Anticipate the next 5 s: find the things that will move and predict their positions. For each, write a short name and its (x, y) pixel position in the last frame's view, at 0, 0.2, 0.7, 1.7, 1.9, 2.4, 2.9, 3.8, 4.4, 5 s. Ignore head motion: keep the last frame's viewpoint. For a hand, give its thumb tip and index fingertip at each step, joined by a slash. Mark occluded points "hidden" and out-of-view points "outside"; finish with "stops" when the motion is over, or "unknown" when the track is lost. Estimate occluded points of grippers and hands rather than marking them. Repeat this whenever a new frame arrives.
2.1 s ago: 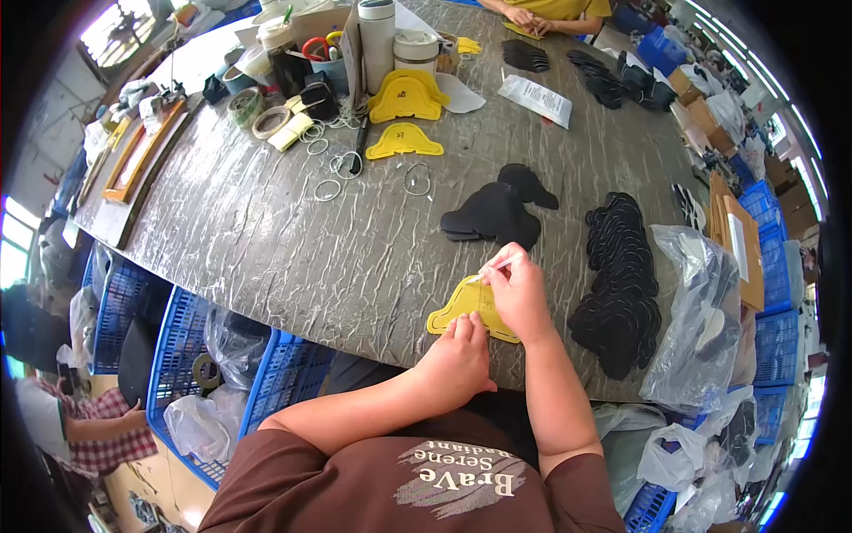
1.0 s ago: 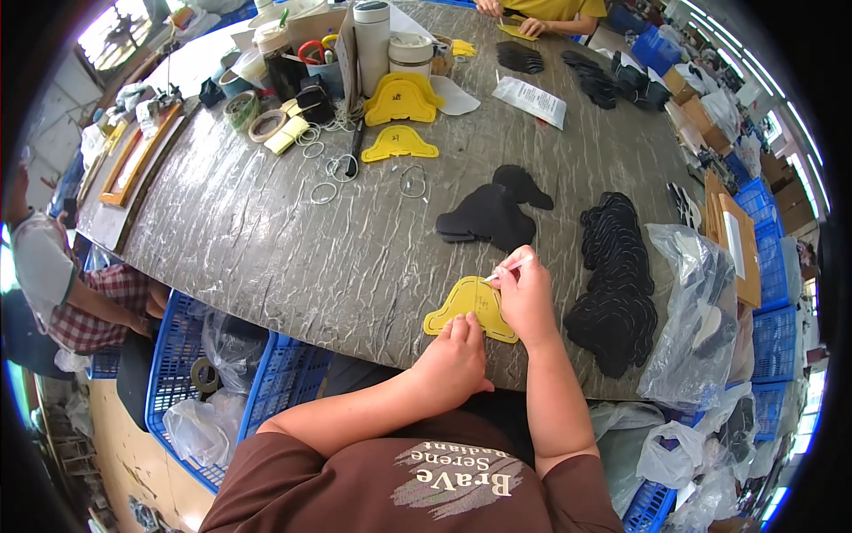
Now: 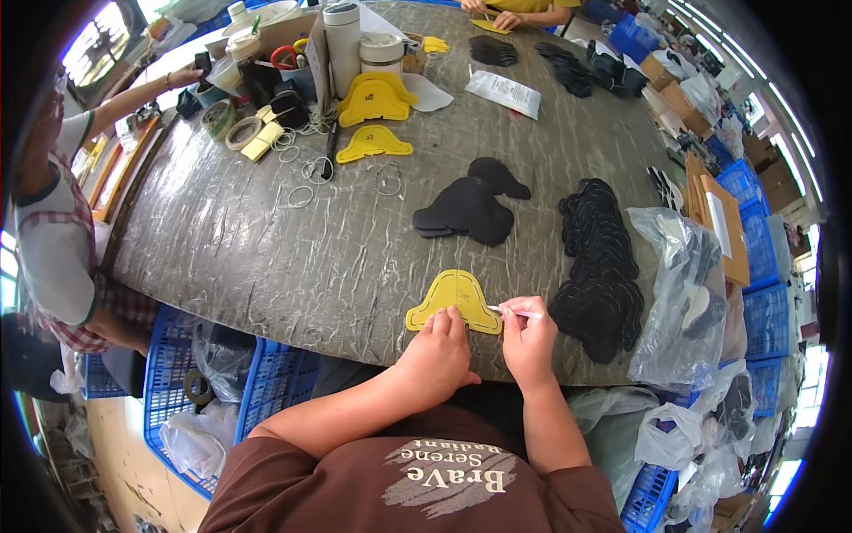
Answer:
thin white marking pen: (513, 312) (517, 317) (519, 322) (502, 325) (462, 327) (432, 322) (464, 314) (489, 303) (492, 309) (510, 318)
left hand: (471, 382)/(452, 327) (469, 383)/(452, 324) (469, 382)/(452, 324) (447, 304)/(447, 295) (448, 307)/(449, 298) (450, 309)/(452, 295) (447, 309)/(448, 298) stops
right hand: (504, 309)/(508, 309) (506, 315)/(513, 317) (508, 319)/(513, 320) (491, 326)/(500, 327) (451, 327)/(461, 324) (428, 322)/(436, 323) (452, 316)/(458, 316) (471, 307)/(478, 309) (475, 309)/(485, 310) (500, 317)/(506, 319)

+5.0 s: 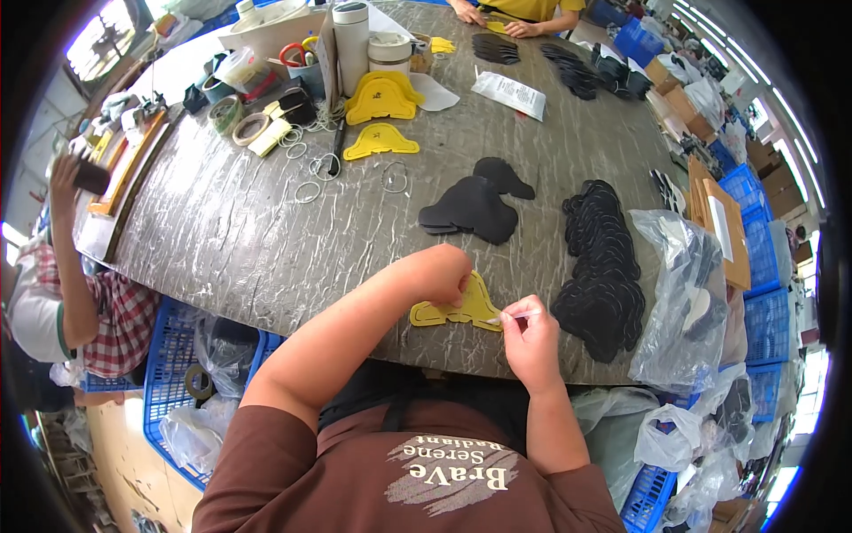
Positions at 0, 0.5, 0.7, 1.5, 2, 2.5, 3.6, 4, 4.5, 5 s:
yellow plastic stencil template: (459, 302) (463, 294) (466, 263) (417, 252) (462, 278) stops
thin white marking pen: (514, 316) (539, 297) (506, 278) hidden hidden hidden hidden hidden hidden hidden
thin white marking pen: hidden hidden hidden hidden hidden hidden (506, 261) (495, 277) (517, 292) (627, 324)
left hand: (453, 306)/(450, 296) (449, 280)/(446, 263) (433, 243)/(429, 236) (393, 223)/(397, 222) (429, 229)/(429, 226) (461, 95)/(457, 97) (491, 248)/(490, 256) (461, 275)/(455, 276) (455, 288)/(446, 295) (452, 255)/(456, 266)
right hand: (504, 314)/(509, 317) (531, 298)/(531, 294) (499, 293)/(499, 271) (520, 321)/(523, 321) (585, 413)/(596, 402) (485, 281)/(488, 276) (517, 254)/(498, 255) (514, 268)/(494, 271) (545, 285)/(521, 291) (657, 350)/(635, 341)

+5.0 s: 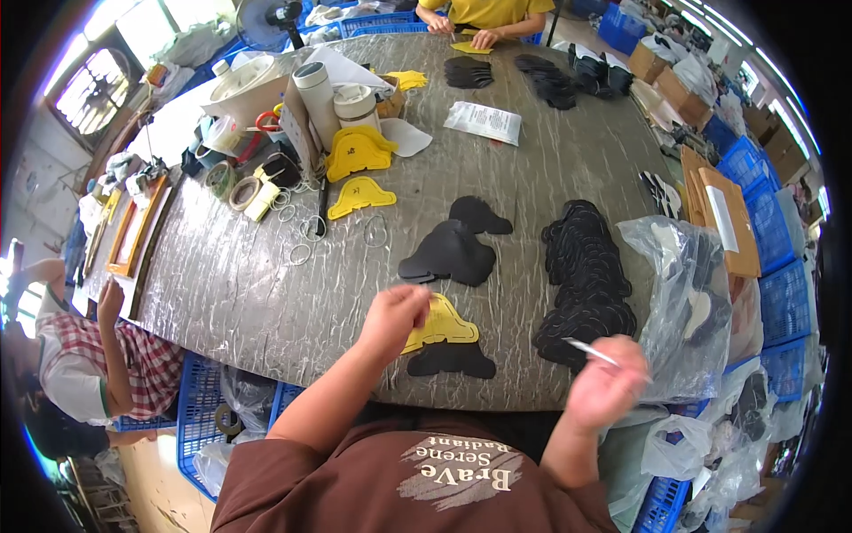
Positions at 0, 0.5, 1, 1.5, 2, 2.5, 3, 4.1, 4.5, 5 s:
yellow plastic stencil template: (437, 321) (435, 322) (449, 334) (450, 350) (452, 349) (453, 349) (453, 348) (453, 345) (446, 357) (448, 351)
thin white marking pen: (599, 356) (497, 359) (495, 353) (485, 363) (485, 362) (486, 363) (487, 359) (433, 355) (440, 343) (446, 341)
left hand: (431, 301)/(437, 309) (406, 347)/(396, 309) (412, 360)/(413, 339) (416, 384)/(420, 358) (418, 380)/(422, 363) (424, 382)/(428, 364) (458, 409)/(446, 371) (469, 413)/(459, 389) (469, 413)/(458, 376) (469, 414)/(459, 372)
right hand: (631, 380)/(609, 371) (480, 375)/(494, 346) (472, 382)/(495, 336) (473, 383)/(483, 360) (475, 380)/(484, 360) (476, 380)/(484, 360) (483, 371)/(488, 363) (428, 363)/(430, 358) (435, 348)/(437, 347) (440, 344)/(443, 342)

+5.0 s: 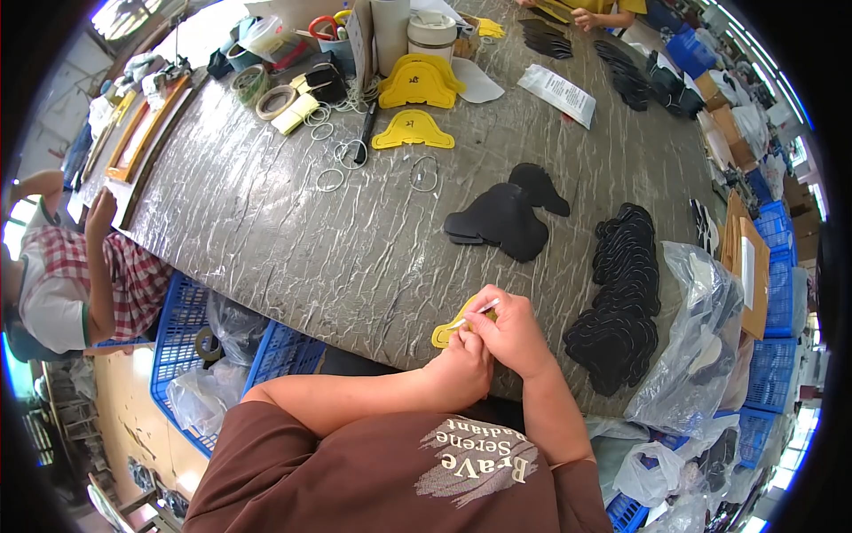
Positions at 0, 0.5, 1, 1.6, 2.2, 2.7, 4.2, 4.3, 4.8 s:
yellow plastic stencil template: (470, 321) (476, 323) (479, 324) (480, 322) (478, 322) (484, 331) stops
thin white marking pen: (477, 313) (497, 293) (518, 291) (530, 329) (541, 368) (534, 370) (508, 344) (508, 345) (512, 349)
left hand: (475, 391)/(476, 345) (476, 389)/(483, 338) (473, 391)/(482, 339) (470, 391)/(481, 338) (470, 392)/(478, 338) (472, 329)/(475, 318) stops
right hand: (470, 315)/(473, 314) (487, 294)/(493, 295) (507, 290)/(514, 291) (523, 327)/(528, 327) (535, 364)/(541, 369) (528, 366)/(535, 370) (495, 342)/(504, 344) (497, 343)/(507, 345) (503, 346)/(511, 349)

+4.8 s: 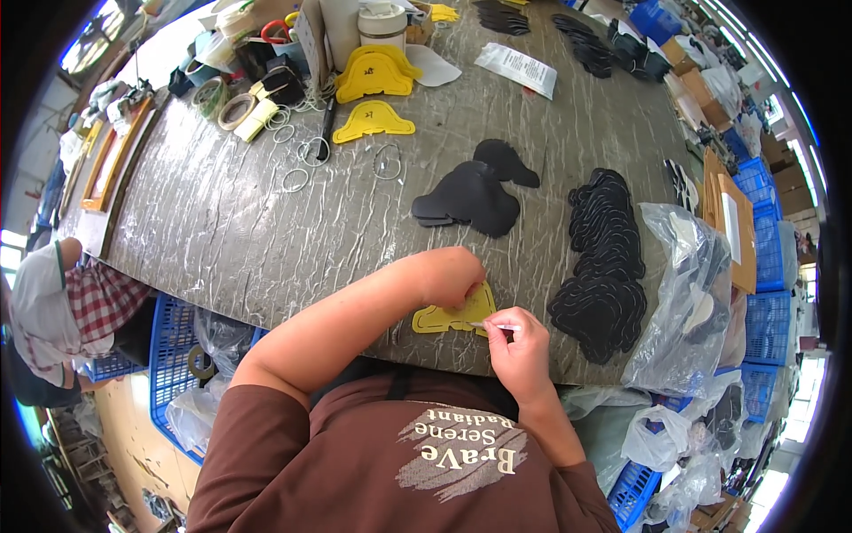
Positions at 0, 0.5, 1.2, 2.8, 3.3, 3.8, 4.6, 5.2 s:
yellow plastic stencil template: (459, 312) (462, 311) (462, 312) (436, 201) (380, 208) (447, 284) (449, 291) (449, 292)
thin white marking pen: (495, 326) (510, 334) (512, 336) hidden hidden (485, 311) stops
black bell-shaped fabric piece: hidden hidden hidden (592, 306) (592, 329) stops
black bell-shaped fabric piece: (469, 196) (469, 196) (469, 196) (469, 196) (472, 214) (442, 317) hidden hidden
left hand: (453, 306)/(460, 296) (451, 306)/(458, 298) (451, 305)/(457, 296) (410, 188)/(409, 186) (371, 187)/(375, 185) (432, 271)/(427, 254) (411, 319)/(414, 302) (410, 319)/(413, 304)
right hand: (486, 325)/(494, 327) (498, 331)/(507, 333) (505, 333)/(511, 336) (567, 301)/(587, 280) (482, 262)/(496, 240) (469, 330)/(485, 303) stops

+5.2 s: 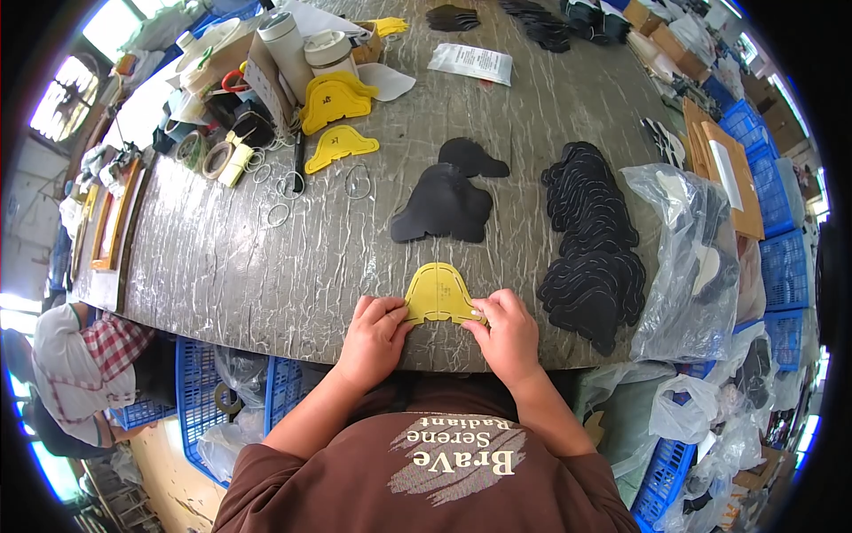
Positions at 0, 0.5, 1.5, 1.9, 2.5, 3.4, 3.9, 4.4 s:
thin white marking pen: (478, 313) (478, 311) (425, 293) (436, 281) (440, 266) (469, 253) stops
left hand: (405, 327)/(405, 312) (418, 341)/(429, 313) (463, 368)/(447, 329) (464, 368)/(444, 321) stops
right hand: (467, 326)/(476, 306) (467, 325)/(476, 306) (417, 298)/(422, 297) (428, 283)/(434, 278) (431, 269)/(439, 265) (459, 252)/(465, 253) (459, 252)/(467, 256) (453, 257)/(461, 257)

